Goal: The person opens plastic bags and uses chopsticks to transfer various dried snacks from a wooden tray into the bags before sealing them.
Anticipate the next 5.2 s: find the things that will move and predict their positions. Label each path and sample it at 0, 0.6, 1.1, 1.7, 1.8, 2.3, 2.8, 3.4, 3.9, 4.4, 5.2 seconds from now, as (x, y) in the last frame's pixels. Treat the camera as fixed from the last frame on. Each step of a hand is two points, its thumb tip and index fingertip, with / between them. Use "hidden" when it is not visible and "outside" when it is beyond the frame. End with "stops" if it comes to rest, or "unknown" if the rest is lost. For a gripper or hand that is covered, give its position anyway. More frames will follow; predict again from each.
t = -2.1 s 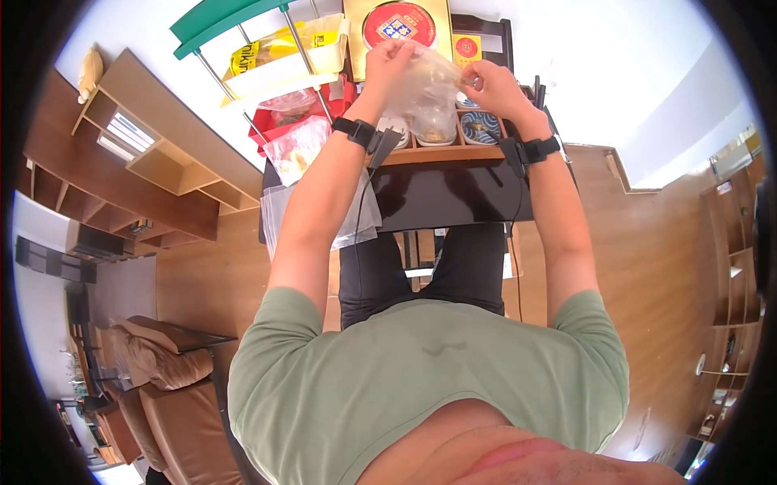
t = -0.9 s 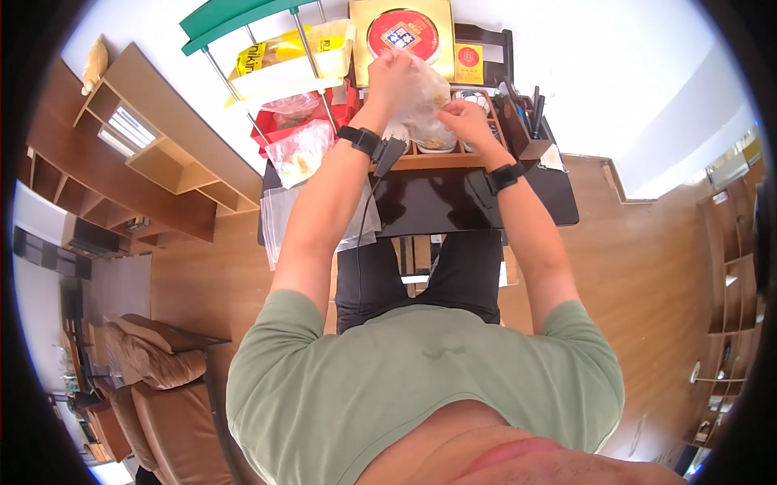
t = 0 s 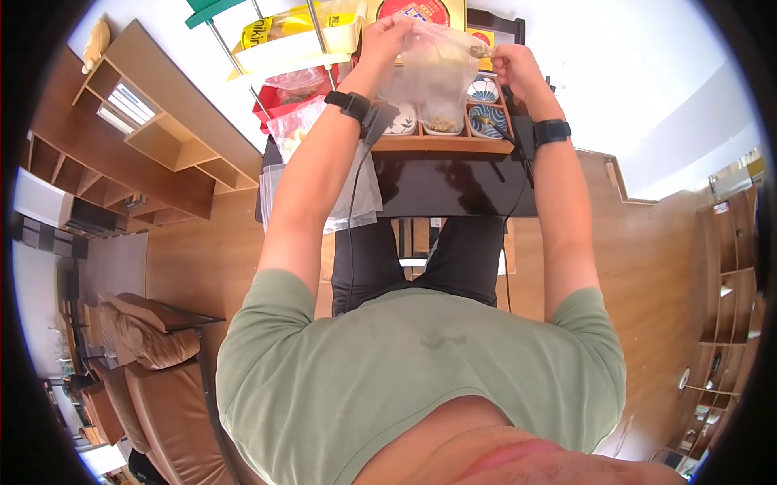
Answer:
clear zip bag with small dried bits: (433, 70) (443, 68) (442, 67) (447, 73) (447, 73) (455, 63) (466, 95) (436, 164) (448, 166) (461, 168) (334, 177)
left hand: (407, 22)/(415, 23) (412, 19)/(419, 21) (412, 21)/(423, 27) (415, 24)/(424, 32) (415, 22)/(424, 30) (428, 39)/(428, 38) (455, 38)/(448, 33) (391, 179)/(381, 156) (402, 198)/(395, 166) (427, 215)/(432, 208) (273, 207)/(267, 203)
right hand: (493, 51)/(500, 61) (502, 46)/(498, 47) (500, 47)/(495, 50) (493, 55)/(490, 50) (495, 52)/(492, 48) (516, 51)/(512, 48) (519, 114)/(517, 114) (494, 172)/(484, 181) (509, 183)/(502, 180) (513, 182)/(504, 165) (376, 213)/(394, 217)

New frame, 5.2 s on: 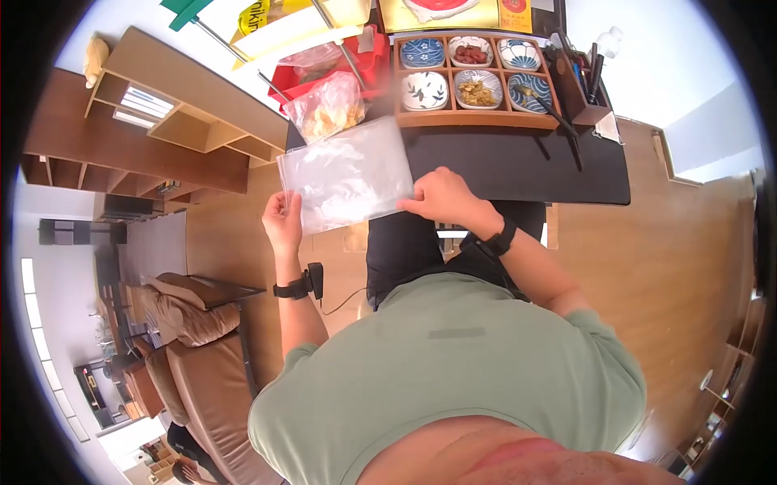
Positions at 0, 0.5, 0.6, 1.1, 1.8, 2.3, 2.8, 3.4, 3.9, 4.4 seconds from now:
clear zip bag with small dried bits: (348, 176) (342, 178) (341, 179) (308, 177) stops
clear zip bag with yellow slices: (327, 108) (327, 108) (327, 108) (326, 103) (422, 120) (485, 152) (494, 151) (464, 122) (477, 111) (468, 103)
left hand: (297, 195)/(291, 191) (293, 193)/(277, 184) (290, 191)/(275, 182) (299, 99)/(301, 102) (354, 108)/(376, 89) (452, 135)/(463, 138) (485, 148)/(470, 134) (482, 64)/(501, 69) (477, 37)/(471, 44) (477, 26)/(478, 37)
right hand: (405, 201)/(426, 204) (404, 215)/(396, 192) (403, 214)/(396, 193) (403, 211)/(397, 193) (406, 208)/(404, 185) (501, 164)/(492, 165) (502, 130)/(484, 140) (471, 38)/(496, 71) (471, 25)/(484, 49) (475, 20)/(477, 40)

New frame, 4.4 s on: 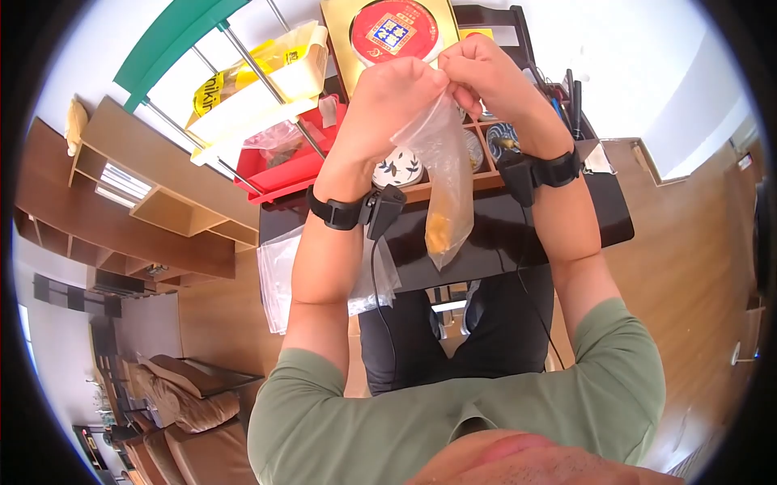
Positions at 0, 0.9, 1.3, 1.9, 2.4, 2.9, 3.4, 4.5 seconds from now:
clear zip bag with yellow slices: (444, 178) (437, 174) (428, 167) (430, 168) (434, 168) (434, 166) (431, 140) (426, 144)
left hand: (442, 74)/(445, 89) (424, 71)/(430, 84) (418, 74)/(425, 87) (424, 76)/(425, 91) (412, 70)/(426, 82) (418, 70)/(430, 91) (393, 62)/(399, 77) (406, 134)/(388, 124)
right hand: (438, 69)/(445, 94) (428, 71)/(438, 95) (428, 76)/(438, 100) (427, 76)/(435, 102) (428, 69)/(436, 98) (426, 72)/(434, 97) (452, 59)/(454, 83) (461, 43)/(466, 71)

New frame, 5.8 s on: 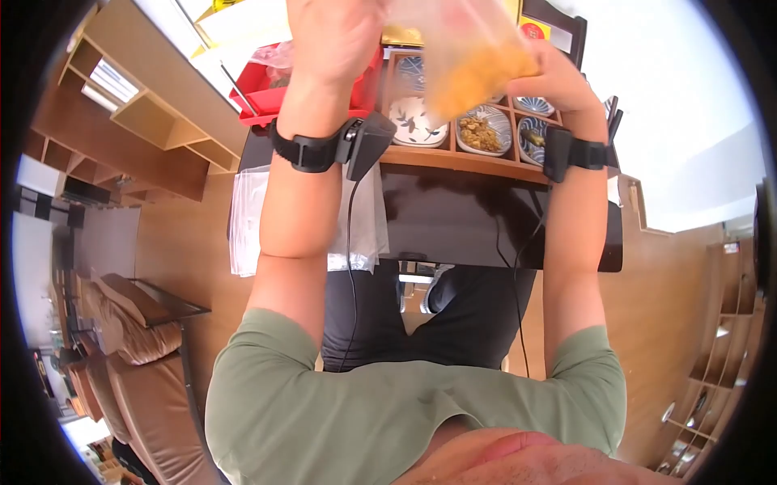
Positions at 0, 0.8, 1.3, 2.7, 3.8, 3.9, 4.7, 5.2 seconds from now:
clear zip bag with yellow slices: (464, 51) (488, 34) (492, 40) (472, 34) (470, 56) (471, 55) (456, 49) (456, 47)
left hand: outside outside/(450, 6) (440, 14)/(428, 1) (421, 44)/(401, 34) (482, 16)/(482, 17) (475, 10)/(474, 14) outside outside
right hand: (507, 86)/(486, 56) (553, 19)/(536, 13) (561, 23)/(552, 27) (535, 8)/(543, 7) (472, 47)/(476, 16) (473, 52)/(477, 19) (498, 40)/(501, 33) (504, 34)/(510, 32)

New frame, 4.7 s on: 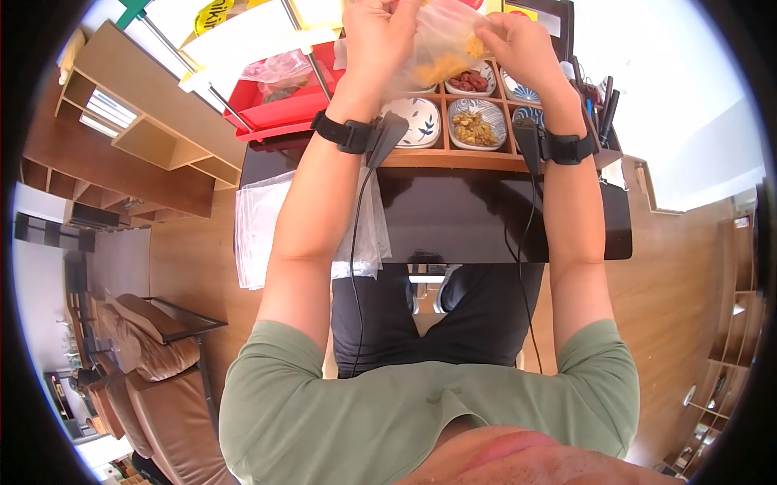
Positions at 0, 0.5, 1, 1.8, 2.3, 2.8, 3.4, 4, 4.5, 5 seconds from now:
left hand: outside outside outside outside outside outside outside outside outside (418, 4)/outside
right hand: (480, 31)/(483, 24) (484, 25)/(490, 22) (484, 13)/(485, 13) (483, 8)/(481, 2) outside outside (480, 23)/(482, 22) (470, 31)/(465, 18) (466, 30)/(466, 25) (467, 35)/(473, 35)

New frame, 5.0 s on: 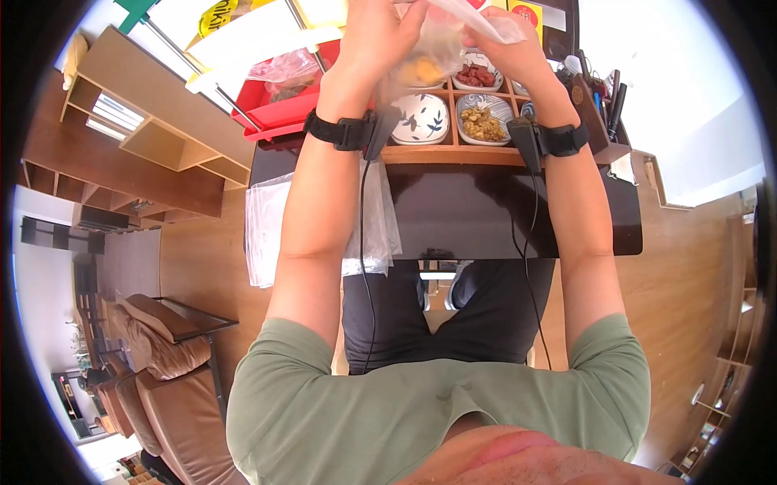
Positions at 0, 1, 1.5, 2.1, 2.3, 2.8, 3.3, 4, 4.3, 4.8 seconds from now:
clear zip bag with yellow slices: (437, 41) (457, 22) (484, 44) (542, 97) (544, 111) (516, 132) (478, 165) (486, 159) (473, 170) (470, 178)
left hand: outside outside outside (469, 18)/(447, 26) (502, 33)/(470, 30) (514, 32)/(483, 39) (474, 94)/(458, 90) (422, 132)/(427, 145) (404, 129)/(396, 139) (381, 127)/(377, 152)
right hand: (473, 30)/(479, 30) (511, 3)/outside outside (660, 140)/(636, 120) (643, 157)/(624, 141) (610, 185)/(593, 174) (542, 203)/(529, 193) (567, 161)/(545, 146) stops

